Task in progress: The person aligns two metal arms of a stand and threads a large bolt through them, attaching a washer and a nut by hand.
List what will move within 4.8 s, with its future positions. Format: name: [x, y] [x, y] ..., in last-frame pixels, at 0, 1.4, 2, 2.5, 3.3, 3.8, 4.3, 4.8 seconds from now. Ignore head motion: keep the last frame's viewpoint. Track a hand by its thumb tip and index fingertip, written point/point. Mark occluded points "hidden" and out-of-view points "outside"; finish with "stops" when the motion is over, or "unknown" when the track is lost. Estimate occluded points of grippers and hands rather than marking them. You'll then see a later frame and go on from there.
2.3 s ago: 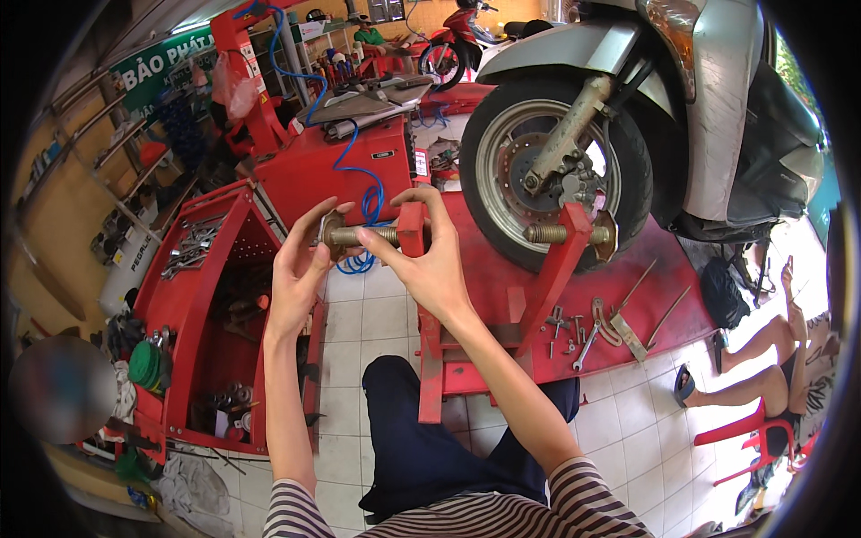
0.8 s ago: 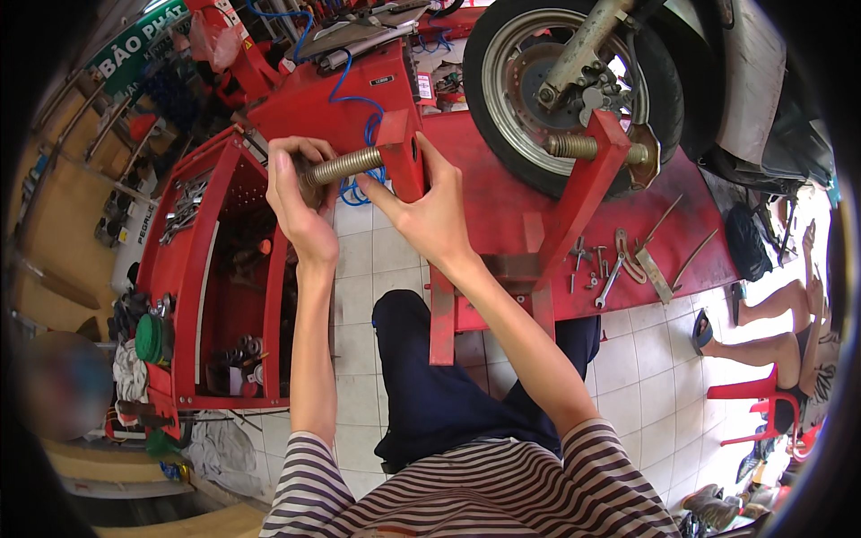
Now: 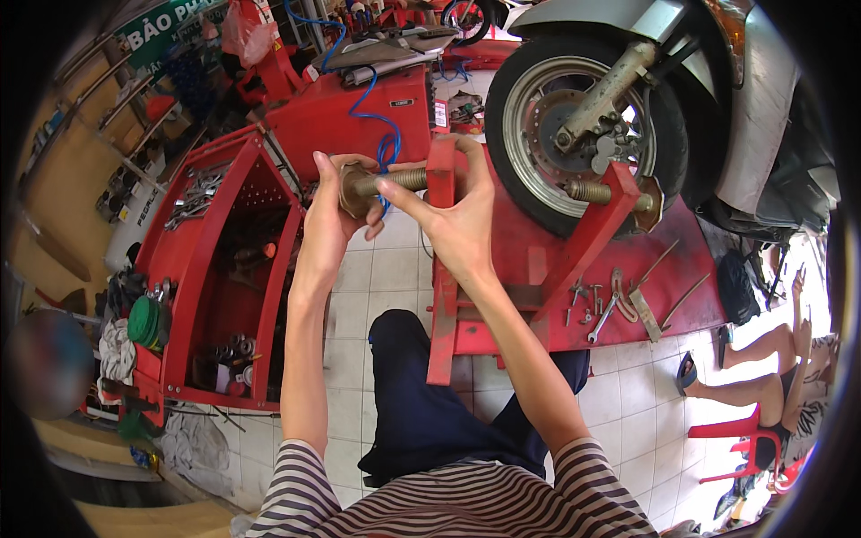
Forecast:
large threaded bolt with flanged head: [381, 184] [373, 201] [363, 171] [367, 176] [370, 170] [361, 177] [351, 178] [363, 173]
left hand: [320, 153]/[377, 171] [330, 181]/[380, 187] [337, 173]/[351, 145] [316, 166]/[371, 170] [327, 162]/[364, 173] [307, 160]/[356, 174] [343, 207]/[329, 146] [345, 182]/[340, 138]

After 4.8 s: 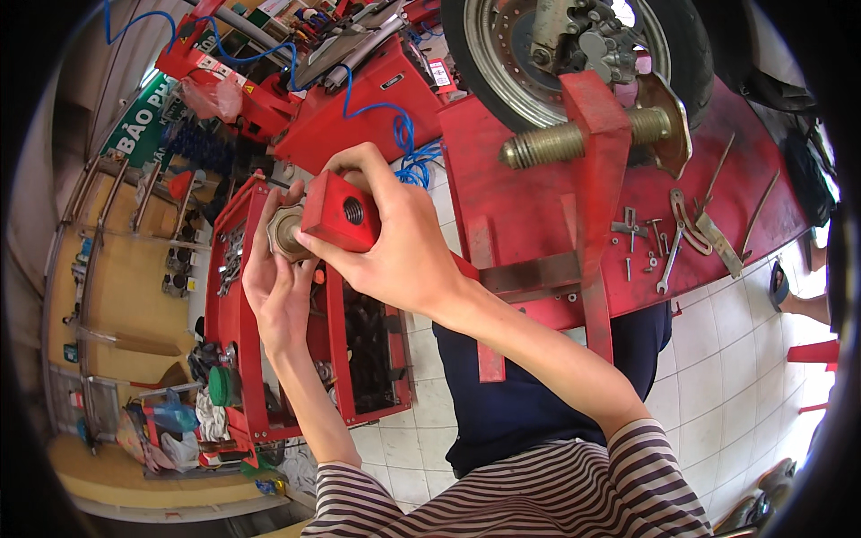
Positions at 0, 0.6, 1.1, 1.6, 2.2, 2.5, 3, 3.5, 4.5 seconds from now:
large threaded bolt with flanged head: [292, 230] [299, 228] [304, 228] [310, 225] [301, 226] [317, 220] [309, 224] [303, 231] [304, 231]
left hand: [274, 254]/[273, 194] [239, 246]/[282, 191] [260, 257]/[299, 194] [250, 237]/[316, 190] [248, 262]/[288, 197] [261, 230]/[318, 211] [238, 226]/[316, 202] [264, 272]/[292, 191] [251, 262]/[299, 208]
right hand: [309, 236]/[335, 175] [314, 236]/[338, 198] [313, 243]/[333, 187] [314, 232]/[338, 177] [314, 244]/[342, 191] [321, 242]/[352, 184] [320, 238]/[331, 160] [314, 229]/[350, 156] [307, 239]/[348, 157]

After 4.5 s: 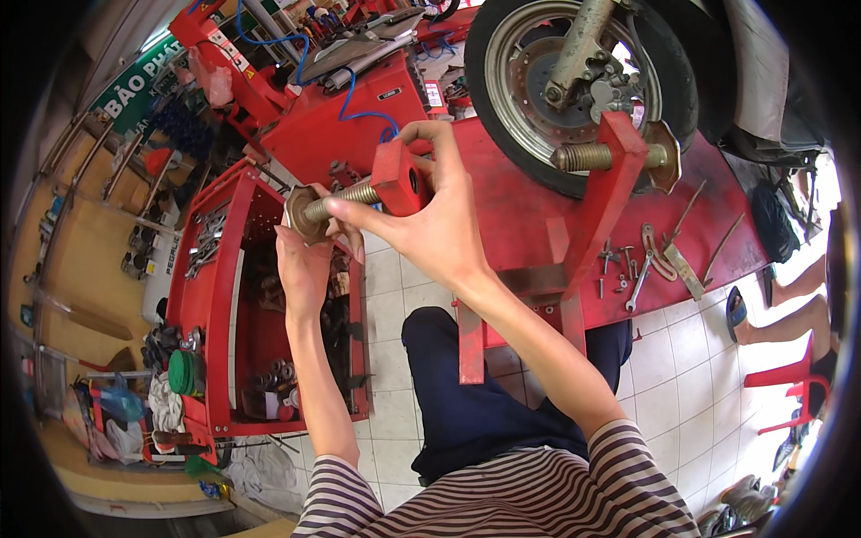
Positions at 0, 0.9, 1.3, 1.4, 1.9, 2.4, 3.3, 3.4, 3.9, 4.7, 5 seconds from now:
large threaded bolt with flanged head: [331, 204] [341, 205] [342, 207] [343, 206] [349, 206] [354, 203] [340, 209] [341, 202] [339, 202] [344, 202] [350, 207]
left hand: [265, 228]/[317, 187] [311, 245]/[307, 173] [284, 234]/[330, 177] [285, 234]/[332, 178] [290, 227]/[348, 208] [315, 240]/[339, 186] [324, 240]/[316, 177] [324, 236]/[307, 172] [285, 221]/[324, 192] [353, 242]/[300, 175] [310, 232]/[329, 179]
right hand: [341, 209]/[398, 141] [351, 216]/[392, 147] [349, 214]/[391, 147] [350, 214]/[393, 146] [352, 217]/[394, 146] [360, 209]/[410, 145] [348, 209]/[401, 148] [349, 211]/[399, 145] [354, 224]/[392, 141] [350, 203]/[390, 149] [354, 204]/[400, 146]

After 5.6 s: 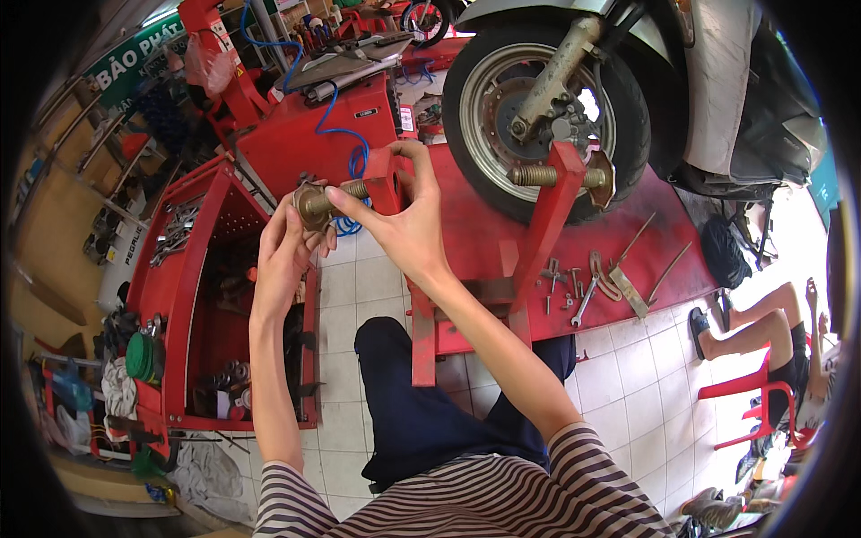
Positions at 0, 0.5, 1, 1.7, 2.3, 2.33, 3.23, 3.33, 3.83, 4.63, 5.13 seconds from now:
left hand: [287, 203]/[322, 192] [292, 211]/[327, 202] [285, 202]/[306, 180] [284, 194]/[296, 163] [286, 215]/[302, 161] [285, 216]/[305, 162] [292, 200]/[320, 178] [299, 214]/[314, 178] [305, 215]/[295, 168] [267, 184]/[308, 180] [307, 224]/[293, 161]
right hand: [334, 196]/[381, 155] [333, 199]/[367, 167] [330, 202]/[361, 171] [332, 197]/[364, 174] stops

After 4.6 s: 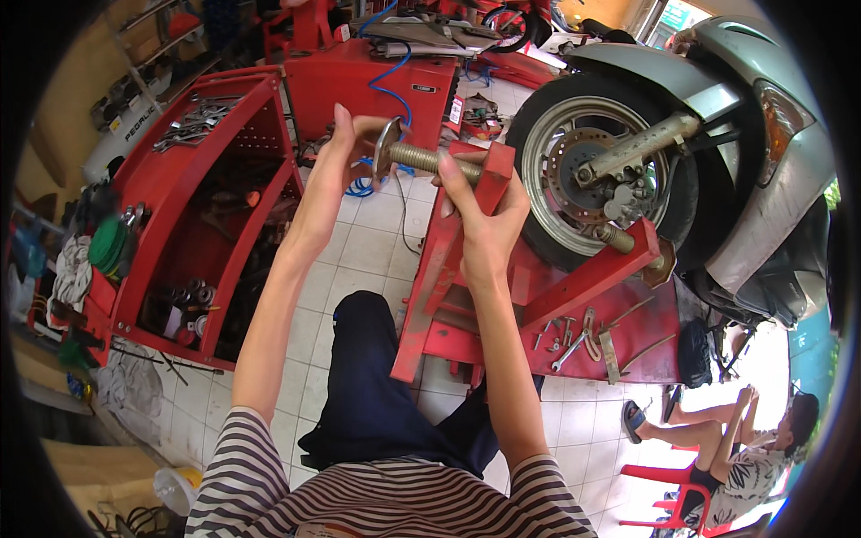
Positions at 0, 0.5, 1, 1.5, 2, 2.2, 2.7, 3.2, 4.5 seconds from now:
left hand: [359, 113]/[395, 131] [395, 179]/[411, 106] [376, 108]/[396, 150] [384, 156]/[402, 109] [341, 97]/[370, 101] [297, 107]/[331, 108] [393, 121]/[414, 131] [377, 109]/[419, 139] [395, 155]/[407, 117]
right hand: [442, 164]/[454, 157] [436, 165]/[458, 160] [443, 163]/[456, 163] [421, 176]/[458, 143] [420, 180]/[465, 134] [419, 182]/[463, 138] [422, 182]/[463, 144] [425, 183]/[462, 149] [432, 184]/[475, 165]

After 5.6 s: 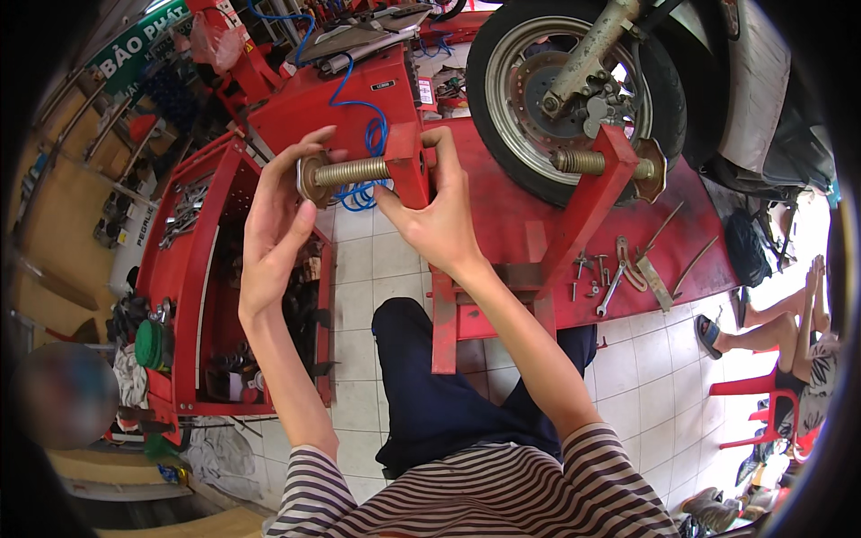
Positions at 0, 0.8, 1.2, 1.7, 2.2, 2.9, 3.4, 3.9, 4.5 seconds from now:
left hand: [320, 194]/[321, 154] [357, 220]/[349, 231] [288, 127]/[333, 201] [325, 172]/[331, 146] [254, 165]/[288, 155] [315, 184]/[321, 144] [351, 219]/[340, 227] [293, 142]/[347, 167] [327, 224]/[293, 175]

